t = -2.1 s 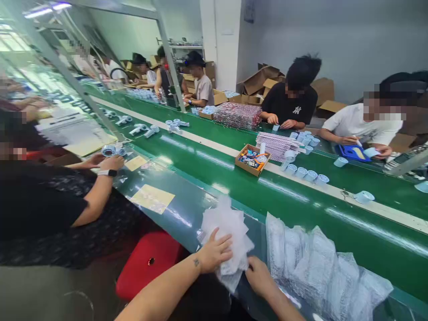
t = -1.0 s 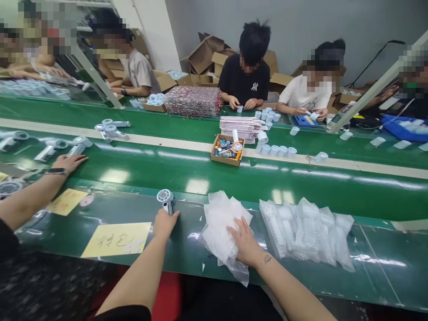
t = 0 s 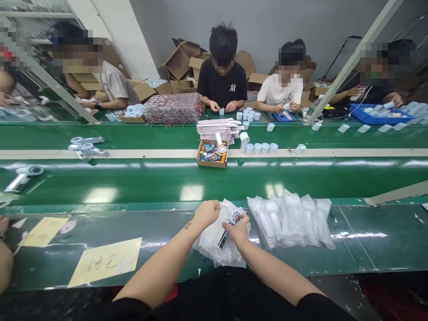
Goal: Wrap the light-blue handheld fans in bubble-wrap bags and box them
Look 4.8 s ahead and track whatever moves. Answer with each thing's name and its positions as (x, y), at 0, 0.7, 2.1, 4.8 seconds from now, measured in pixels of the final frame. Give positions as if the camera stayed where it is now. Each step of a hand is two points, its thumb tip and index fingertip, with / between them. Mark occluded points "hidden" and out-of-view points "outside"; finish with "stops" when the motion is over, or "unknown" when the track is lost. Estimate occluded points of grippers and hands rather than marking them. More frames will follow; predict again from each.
light-blue handheld fan: (230, 226) (262, 233) (255, 274) hidden
single bubble-wrap bag: (219, 230) (223, 216) (250, 264) hidden
left hand: (218, 210)/(220, 210) (209, 203)/(199, 207) (234, 222)/(235, 230) unknown
right hand: (223, 222)/(237, 215) (261, 221)/(253, 228) (248, 262)/(244, 238) unknown

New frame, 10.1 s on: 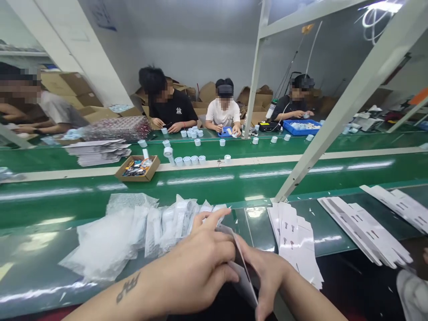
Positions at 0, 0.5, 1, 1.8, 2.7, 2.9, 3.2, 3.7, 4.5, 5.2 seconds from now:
white fan box: (242, 267) (243, 265) (235, 257) (237, 269) (263, 242) (255, 217) (253, 215) (251, 210) stops
white fan box: hidden hidden hidden hidden hidden hidden hidden (311, 220) (247, 282) (238, 272)
left hand: (232, 270)/(241, 285) (226, 236)/(235, 220) (221, 236)/(230, 227) (229, 265)/(243, 229) (260, 265)/(256, 217) (259, 213)/(243, 195) (268, 220)/(259, 205) (288, 217)/(292, 214) (214, 266)/(229, 228) (219, 233)/(236, 232)
right hand: outside/(221, 228) (262, 289)/(233, 229) (242, 272)/(233, 252) (238, 297)/(237, 242) (269, 266)/(271, 221) (300, 224)/(311, 229) (303, 226)/(308, 231) (316, 226)/(315, 218) (264, 319)/(231, 230) (247, 298)/(239, 261)

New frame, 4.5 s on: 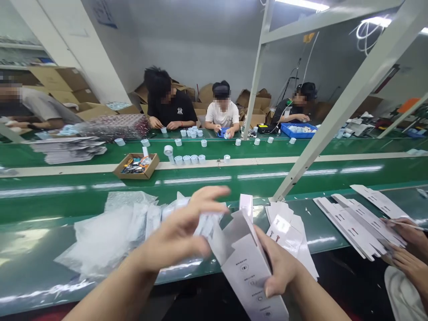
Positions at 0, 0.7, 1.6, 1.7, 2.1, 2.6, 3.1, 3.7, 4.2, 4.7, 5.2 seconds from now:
white fan box: (251, 267) (243, 259) (261, 248) (263, 249) (271, 251) (233, 214) (245, 211) stops
white fan box: hidden hidden hidden hidden hidden hidden (292, 229) (267, 247) (249, 258) (238, 238) (252, 249)
left hand: (223, 249)/(235, 217) (224, 225)/(238, 225) (260, 244)/(262, 222) (264, 247)/(263, 224) (266, 247)/(261, 224) (237, 208)/(221, 194) (273, 243)/(277, 230) (252, 223)/(250, 213) (222, 235)/(224, 213) (228, 224)/(232, 225) (254, 236)/(253, 216)
right hand: (266, 301)/(233, 224) (249, 286)/(242, 251) (254, 272)/(262, 230) (257, 277)/(265, 228) (267, 288)/(268, 230) (285, 226)/(301, 227) (301, 219)/(298, 220) (264, 234)/(258, 237) (266, 284)/(236, 217) (241, 263)/(236, 233) (261, 276)/(251, 246)

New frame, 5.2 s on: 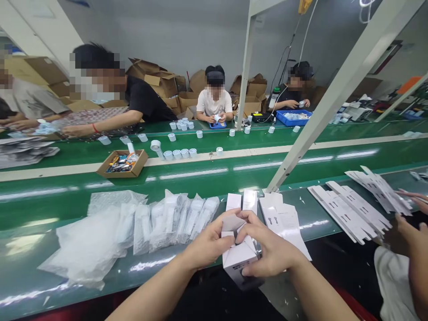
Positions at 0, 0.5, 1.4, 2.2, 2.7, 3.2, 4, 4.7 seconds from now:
white fan box: (239, 250) (251, 250) (218, 219) (226, 207) stops
white fan box: hidden hidden hidden (291, 225) (258, 239) (239, 273) (248, 247) (265, 249)
left hand: (240, 237)/(242, 213) (252, 245)/(252, 219) (233, 205)/(211, 185) (278, 253)/(279, 229) (246, 203)/(245, 195) (228, 269)/(227, 268) (234, 222)/(248, 219) (270, 238)/(266, 214)
right hand: (248, 278)/(237, 247) (249, 269)/(256, 222) (281, 217)/(292, 209) (292, 209)/(296, 204) (264, 228)/(265, 234) outside/(216, 220) (256, 272)/(257, 243) (268, 279)/(270, 225)

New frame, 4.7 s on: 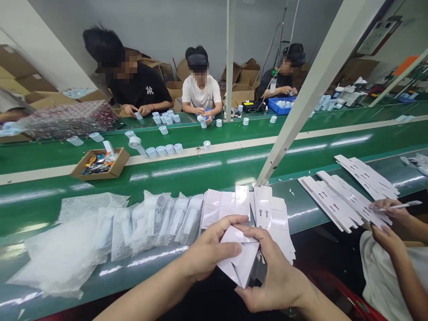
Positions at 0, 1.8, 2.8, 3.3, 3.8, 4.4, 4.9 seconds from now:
white fan box: (239, 256) (224, 198) stops
white fan box: hidden (279, 224) (209, 319) (207, 310) (222, 277) (237, 260) (242, 261)
left hand: (242, 246)/(245, 216) (269, 248)/(274, 225) (194, 317)/outside (208, 279)/(216, 255) (200, 258)/(213, 232) (233, 254)/(238, 229) (243, 255)/(238, 227)
right hand: (242, 288)/(246, 230) (285, 206)/(289, 210) outside/(190, 250) outside/(218, 248) (235, 288)/(233, 262) (239, 273)/(237, 233) (249, 284)/(239, 230)

